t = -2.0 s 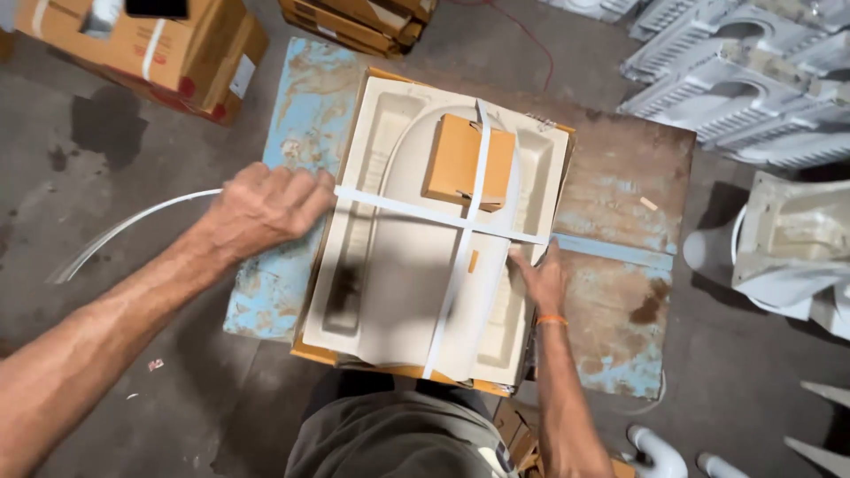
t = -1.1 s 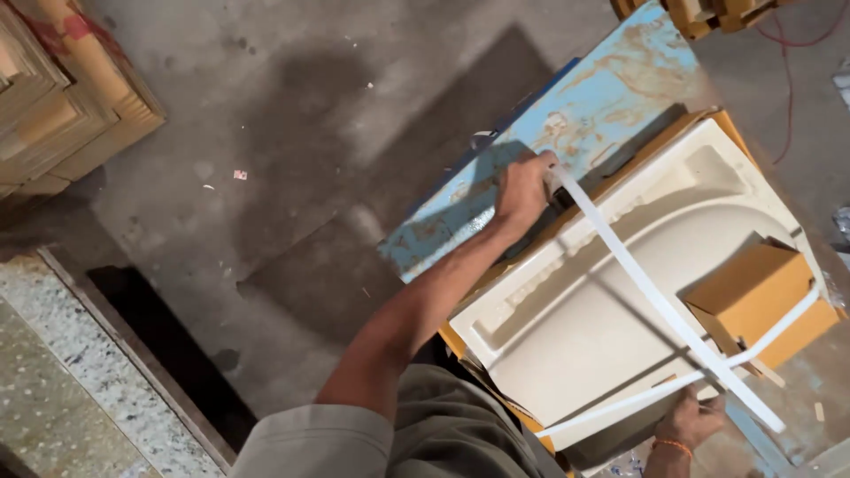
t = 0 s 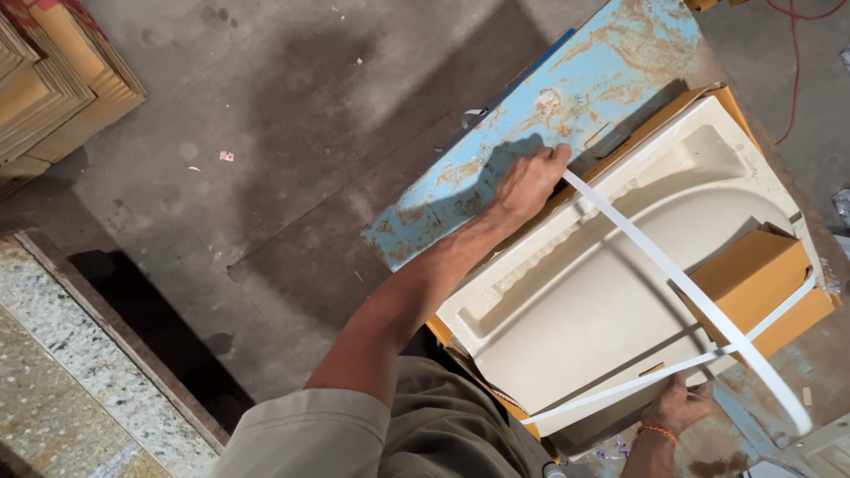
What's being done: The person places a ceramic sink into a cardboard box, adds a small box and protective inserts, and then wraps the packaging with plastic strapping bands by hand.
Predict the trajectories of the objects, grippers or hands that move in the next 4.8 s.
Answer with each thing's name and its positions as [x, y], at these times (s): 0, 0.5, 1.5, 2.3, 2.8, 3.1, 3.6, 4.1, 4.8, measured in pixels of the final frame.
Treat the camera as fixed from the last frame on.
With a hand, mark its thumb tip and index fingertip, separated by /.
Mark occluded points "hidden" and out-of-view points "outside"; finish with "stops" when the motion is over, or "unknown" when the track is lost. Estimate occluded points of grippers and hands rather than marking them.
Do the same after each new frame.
ceramic sink bundled with cardboard and small box: [631, 279] [631, 279] [631, 279] [631, 279] [631, 279] [631, 279] [631, 279] [631, 279] [727, 276]
white plastic strapping band: [684, 285] [659, 271] [636, 285] [633, 283] [633, 283] [633, 283] [633, 283] [633, 283] [735, 262]
left hand: [543, 167]/[554, 156] [527, 171]/[542, 161] [538, 175]/[550, 167] [529, 215]/[529, 213] [484, 311]/[448, 277] [474, 307]/[444, 276] [481, 308]/[449, 279] [478, 301]/[451, 281] [548, 323]/[527, 319]
right hand: [676, 366]/[684, 373] [672, 363]/[686, 359] [673, 362]/[687, 360] [671, 361]/[686, 357] [673, 357]/[687, 355] [651, 378]/[659, 384] [594, 400]/[612, 417] [594, 397]/[608, 414] [665, 367]/[677, 383]

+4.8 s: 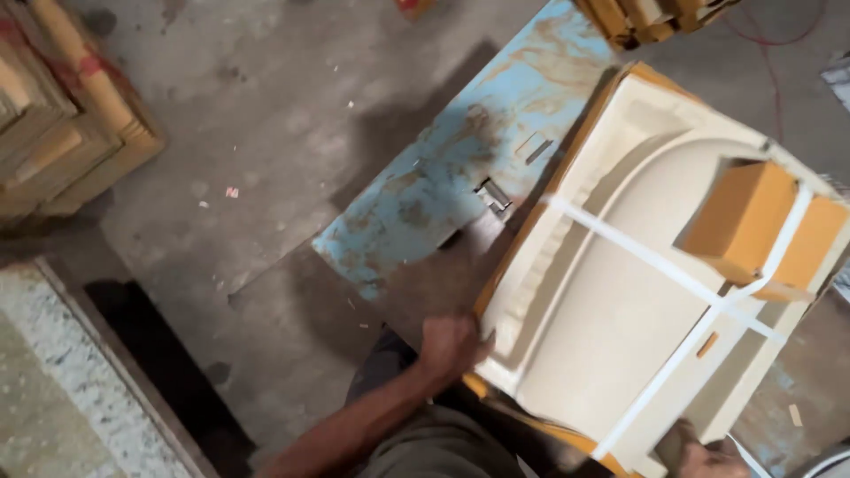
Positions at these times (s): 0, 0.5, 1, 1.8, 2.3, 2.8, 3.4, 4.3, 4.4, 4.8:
ceramic sink bundled with cardboard and small box: [657, 279] [640, 237] [623, 243] stops
white plastic strapping band: [661, 264] [648, 233] [640, 231] stops
white plastic strapping band: hidden [717, 430] [717, 430] [589, 161] [541, 202] [532, 232] [590, 314] [581, 283] [585, 281] [590, 287]
left hand: [487, 332]/[466, 329] [466, 255]/[449, 237] [441, 322]/[425, 304] [672, 350]/[653, 341] [483, 141]/[501, 133] [393, 133]/[395, 124] [479, 192]/[480, 184] [468, 190]/[482, 183] [467, 187]/[479, 182] [479, 193]/[486, 189]
right hand: [621, 382]/[639, 401] [610, 367]/[627, 394] outside [689, 422]/[732, 429] [620, 372]/[646, 372] [622, 381]/[644, 371] [629, 385]/[648, 376] [616, 376]/[632, 372] stops

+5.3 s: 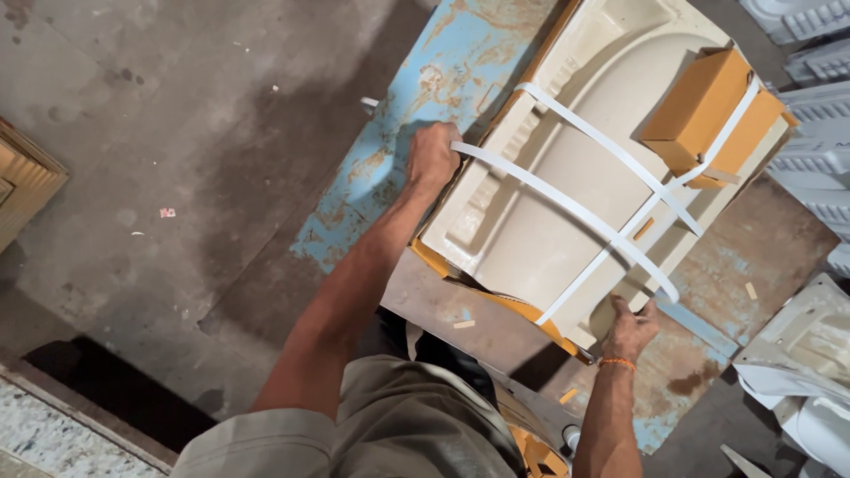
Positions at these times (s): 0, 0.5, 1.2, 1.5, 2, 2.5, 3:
white plastic strapping band: [614, 153] [614, 153] [614, 153] [614, 153] [614, 153] [614, 153] [599, 167]
white plastic strapping band: [571, 208] [560, 228] [560, 228] [560, 228] [560, 228] [560, 228] [555, 236]
left hand: [449, 148]/[460, 141] [438, 200]/[432, 190] [463, 224]/[437, 207] [464, 223]/[437, 203] [467, 221]/[437, 202] [468, 214]/[436, 194] [458, 210]/[429, 194]
right hand: [616, 297]/[631, 286] [612, 295]/[629, 283] [615, 294]/[634, 288] [615, 294]/[636, 291] [602, 301]/[624, 321] [610, 299]/[622, 315] [616, 301]/[623, 310]

